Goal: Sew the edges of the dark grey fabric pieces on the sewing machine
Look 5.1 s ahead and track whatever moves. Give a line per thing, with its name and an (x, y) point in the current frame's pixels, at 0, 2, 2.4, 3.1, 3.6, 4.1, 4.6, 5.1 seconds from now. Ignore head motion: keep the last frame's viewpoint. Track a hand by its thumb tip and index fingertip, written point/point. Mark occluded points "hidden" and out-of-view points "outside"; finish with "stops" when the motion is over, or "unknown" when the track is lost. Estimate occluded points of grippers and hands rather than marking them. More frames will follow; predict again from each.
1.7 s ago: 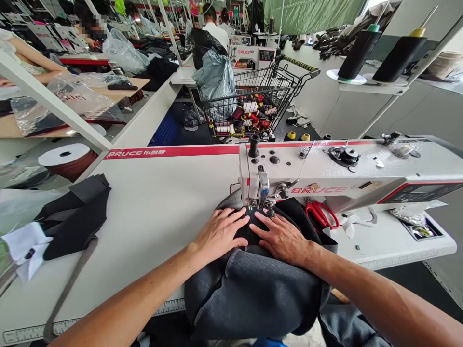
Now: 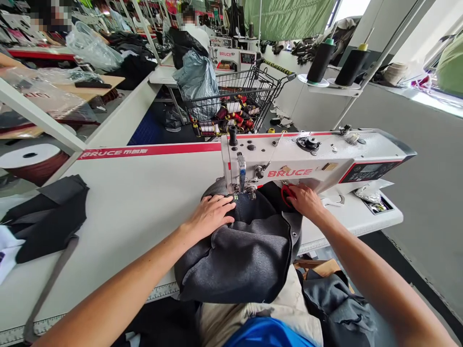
red-handled scissors: (289, 195) hidden (301, 199) stops
left hand: (235, 217)/(236, 207) (283, 235)/(289, 225) (242, 243)/(240, 247) (233, 219)/(243, 204) (229, 239)/(242, 224) (237, 234)/(242, 216) (233, 229)/(239, 214) (232, 220)/(236, 205)
right hand: (290, 196)/(289, 190) (307, 202)/(295, 194) (257, 223)/(241, 222) (246, 240)/(240, 238) (260, 237)/(245, 224) (248, 241)/(241, 220) (247, 234)/(239, 217) (245, 223)/(237, 208)

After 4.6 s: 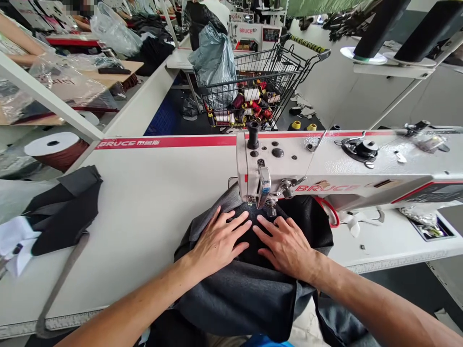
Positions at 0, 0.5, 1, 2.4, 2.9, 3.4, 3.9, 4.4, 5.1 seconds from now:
dark grey fabric garment: (250, 268) (248, 262) (248, 250) (252, 269) (254, 262) (256, 261) (253, 262) (251, 256) (250, 250)
left hand: (245, 242)/(253, 224) (245, 230)/(250, 213) (245, 223)/(248, 208) (255, 239)/(263, 220) (247, 251)/(259, 241) (254, 240)/(261, 227) (249, 241)/(257, 231) (246, 231)/(255, 225) (247, 230)/(256, 224)
right hand: (261, 250)/(253, 228) (260, 236)/(252, 217) (259, 227)/(252, 210) (266, 235)/(257, 210) (270, 250)/(252, 236) (276, 263)/(251, 246) (278, 261)/(253, 246) (274, 248)/(253, 238) (271, 230)/(255, 225)

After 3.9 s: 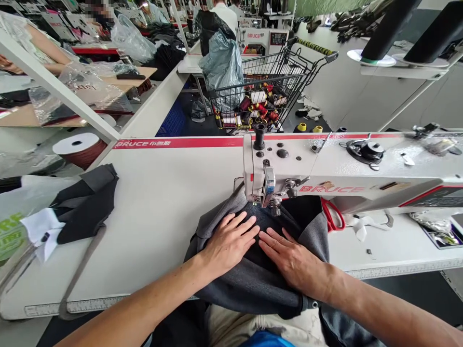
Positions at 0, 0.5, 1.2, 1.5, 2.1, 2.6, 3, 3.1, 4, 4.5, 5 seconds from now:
dark grey fabric garment: (257, 260) (254, 254) (254, 248) (256, 249) (255, 248) (253, 245) (251, 243) (253, 241) stops
left hand: (253, 239)/(261, 230) (250, 230)/(259, 224) (251, 228)/(260, 223) (249, 229)/(258, 223) (247, 226)/(253, 227) (247, 227)/(259, 222) (247, 226)/(256, 223) (247, 223)/(255, 221) (251, 224)/(263, 214) (249, 225)/(257, 214) (245, 224)/(258, 211)
right hand: (281, 260)/(257, 245) (278, 248)/(257, 237) (275, 230)/(259, 225) (274, 228)/(262, 223) (274, 222)/(258, 221) (272, 222)/(256, 220) stops

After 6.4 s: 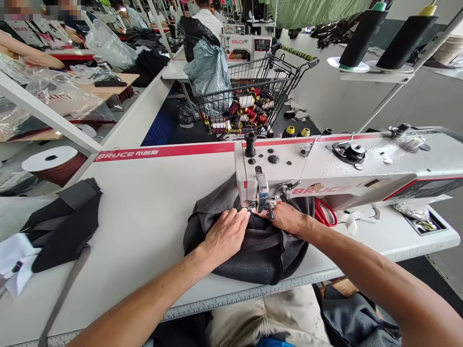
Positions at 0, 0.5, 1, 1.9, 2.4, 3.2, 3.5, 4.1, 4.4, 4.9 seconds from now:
dark grey fabric garment: (248, 238) (247, 235) (248, 233) (247, 230) (247, 228) (260, 257) (260, 262) (257, 242) (256, 246) (259, 246)
left hand: (241, 225)/(249, 216) (240, 223)/(250, 214) (239, 221)/(249, 212) (239, 220)/(249, 212) (241, 217)/(249, 211) (243, 321)/(248, 326) (264, 282)/(270, 285) (241, 240)/(251, 230) (240, 240)/(248, 235) (251, 238)/(264, 228)

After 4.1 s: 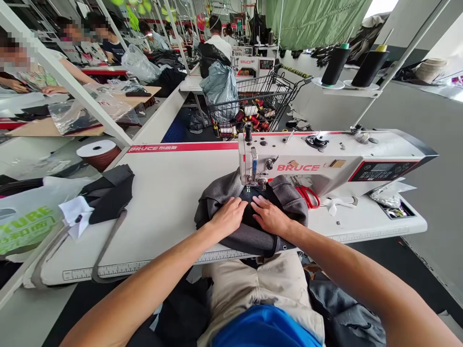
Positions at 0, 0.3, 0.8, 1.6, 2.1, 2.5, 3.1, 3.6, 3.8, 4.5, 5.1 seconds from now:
dark grey fabric garment: (251, 216) (250, 218) (252, 218) (251, 218) (249, 215) (249, 210) (249, 208) (249, 208) (248, 208) (246, 202) (247, 201)
left hand: (238, 211)/(247, 207) (237, 211)/(244, 210) (246, 211)/(257, 205) (241, 212)/(251, 210) (240, 206)/(248, 204) (238, 200)/(248, 200) (242, 205)/(248, 203) (239, 203)/(248, 200) (239, 203)/(248, 200) (239, 198)/(247, 196) (239, 197)/(246, 194)
right hand: (255, 216)/(250, 205) (251, 222)/(244, 209) (258, 224)/(250, 209) (262, 224)/(249, 214) (259, 218)/(247, 209) (259, 212)/(248, 204) (257, 211)/(250, 203) (259, 210)/(250, 206) (260, 209)/(250, 206) (258, 206)/(248, 199) (259, 203)/(250, 199)

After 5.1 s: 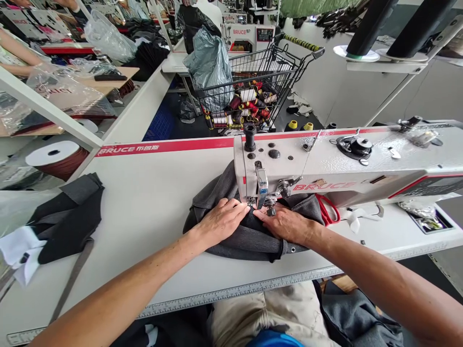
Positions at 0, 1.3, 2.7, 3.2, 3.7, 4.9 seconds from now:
left hand: (241, 215)/(250, 210) (240, 209)/(248, 208) (242, 247)/(250, 244) (242, 244)/(258, 226) (241, 237)/(252, 228) (238, 230)/(252, 223)
right hand: (266, 221)/(254, 215) (263, 217)/(256, 212) (273, 274)/(269, 262) (276, 257)/(266, 249) (264, 245)/(262, 249) (267, 248)/(253, 238)

